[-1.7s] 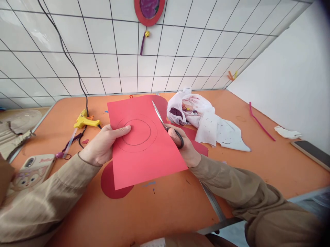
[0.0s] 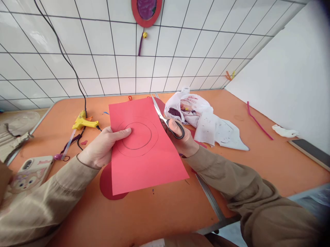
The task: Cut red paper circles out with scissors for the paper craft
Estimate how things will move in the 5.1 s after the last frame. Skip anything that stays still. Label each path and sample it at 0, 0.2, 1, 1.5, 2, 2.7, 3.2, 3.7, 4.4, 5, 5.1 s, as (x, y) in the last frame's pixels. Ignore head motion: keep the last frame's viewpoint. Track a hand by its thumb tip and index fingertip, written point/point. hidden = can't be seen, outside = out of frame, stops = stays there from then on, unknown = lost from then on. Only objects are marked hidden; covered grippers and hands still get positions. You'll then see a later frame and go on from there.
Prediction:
red paper sheet with drawn circles: (142, 142) (142, 142) (119, 120) (137, 134) (142, 132) (135, 146) (130, 136) (121, 126) (114, 128) stops
black-handled scissors: hidden hidden (165, 125) (167, 119) (170, 122) (164, 137) (166, 133) (159, 138) (149, 144) stops
red paper offcut: (163, 112) (163, 113) (161, 133) (157, 131) stops
left hand: (134, 129)/(138, 125) (134, 130)/(138, 126) (113, 110)/(114, 106) (133, 129)/(137, 126) (140, 142)/(140, 136) (129, 144)/(131, 141) (123, 135)/(124, 132) (115, 123)/(117, 123) (111, 122)/(110, 125) (109, 124)/(110, 125) (109, 125)/(110, 127)

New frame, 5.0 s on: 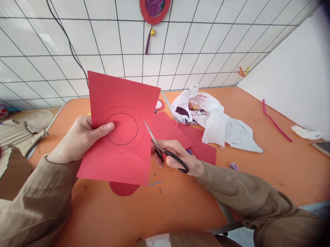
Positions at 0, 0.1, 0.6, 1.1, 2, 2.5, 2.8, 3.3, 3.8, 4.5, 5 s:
red paper sheet with drawn circles: (122, 128) (123, 129) (122, 131) (121, 132) (121, 136) (121, 135) (123, 134) (123, 134) (126, 136) (125, 138) (124, 140)
black-handled scissors: (157, 145) (157, 146) (157, 149) (155, 152) (155, 153) (155, 150) (157, 147) (159, 144) (159, 144) (158, 149) (156, 153)
left hand: (118, 123)/(120, 125) (118, 125)/(119, 127) (118, 126)/(118, 131) (117, 126)/(117, 132) (116, 127)/(117, 132) (116, 127)/(119, 131) (118, 128)/(120, 129) (120, 128)/(122, 129) (123, 130)/(125, 130) (121, 133)/(121, 135) (121, 134)/(122, 135)
right hand: (167, 160)/(151, 156) (167, 161)/(150, 157) (165, 168)/(151, 159) (163, 174)/(152, 162) (160, 175)/(151, 163) (163, 170)/(152, 161) (164, 165)/(156, 159) (175, 162)/(156, 160) (175, 162)/(160, 161) (170, 168)/(157, 162) (169, 173)/(155, 165)

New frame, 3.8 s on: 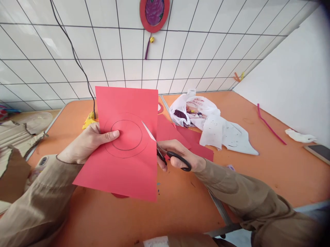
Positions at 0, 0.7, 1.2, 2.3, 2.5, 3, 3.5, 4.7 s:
red paper sheet with drawn circles: (125, 137) (125, 140) (123, 142) (117, 131) (120, 132) (123, 134) (130, 137) (135, 139)
black-handled scissors: (158, 145) (157, 150) (154, 154) (161, 145) (162, 143) (161, 142) (163, 140) (166, 137)
left hand: (123, 131)/(125, 132) (121, 134)/(121, 136) (120, 135)/(121, 136) (114, 127)/(117, 126) (118, 127)/(120, 128) (121, 128)/(122, 130) (129, 132)/(127, 130) (131, 133)/(133, 132)
right hand: (172, 163)/(159, 162) (168, 169)/(156, 163) (167, 173)/(154, 167) (176, 159)/(156, 159) (176, 158)/(156, 157) (177, 159)/(157, 158) (172, 158)/(160, 158) (175, 151)/(162, 156)

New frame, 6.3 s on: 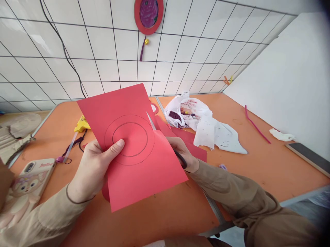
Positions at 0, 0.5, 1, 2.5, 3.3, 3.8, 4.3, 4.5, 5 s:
right hand: (164, 158)/(158, 156) (163, 158)/(157, 156) (163, 158)/(159, 157) (164, 157)/(160, 159) (165, 154)/(158, 156) (163, 155)/(157, 159) (163, 154)/(156, 158) (164, 155)/(155, 158) (161, 155)/(150, 155)

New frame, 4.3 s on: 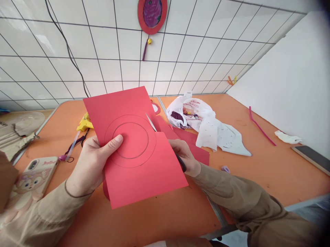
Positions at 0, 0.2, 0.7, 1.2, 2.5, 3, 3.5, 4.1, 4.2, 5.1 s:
red paper sheet with drawn circles: (131, 143) (130, 143) (129, 143) (128, 143) (124, 142) (122, 142) (122, 143) (118, 143) (118, 143) (122, 147)
black-handled scissors: (161, 139) (161, 139) (160, 140) (160, 140) (158, 145) (157, 145) (157, 146) stops
left hand: (126, 134)/(125, 131) (125, 134)/(125, 131) (124, 133)/(124, 133) (124, 132)/(123, 134) (119, 128)/(119, 131) (118, 129)/(119, 131) (120, 129)/(119, 132) (116, 129)/(117, 133) (117, 129)/(118, 133) (121, 133)/(122, 136)
right hand: (165, 154)/(157, 159) (166, 155)/(156, 158) (163, 156)/(152, 156) (162, 156)/(156, 160) (157, 161)/(156, 162) (158, 160)/(155, 160) (158, 160)/(156, 162) (158, 162)/(153, 161) (157, 162)/(153, 161) (164, 165)/(159, 165)

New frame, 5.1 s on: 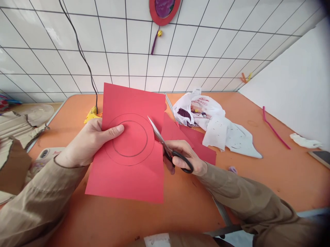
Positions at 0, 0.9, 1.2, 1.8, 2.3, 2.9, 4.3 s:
right hand: (172, 161)/(166, 161) (169, 158)/(165, 157) (170, 157)/(166, 158) (168, 157)/(164, 157) (169, 156)/(164, 157) (166, 157)/(164, 158) (166, 159)/(165, 159)

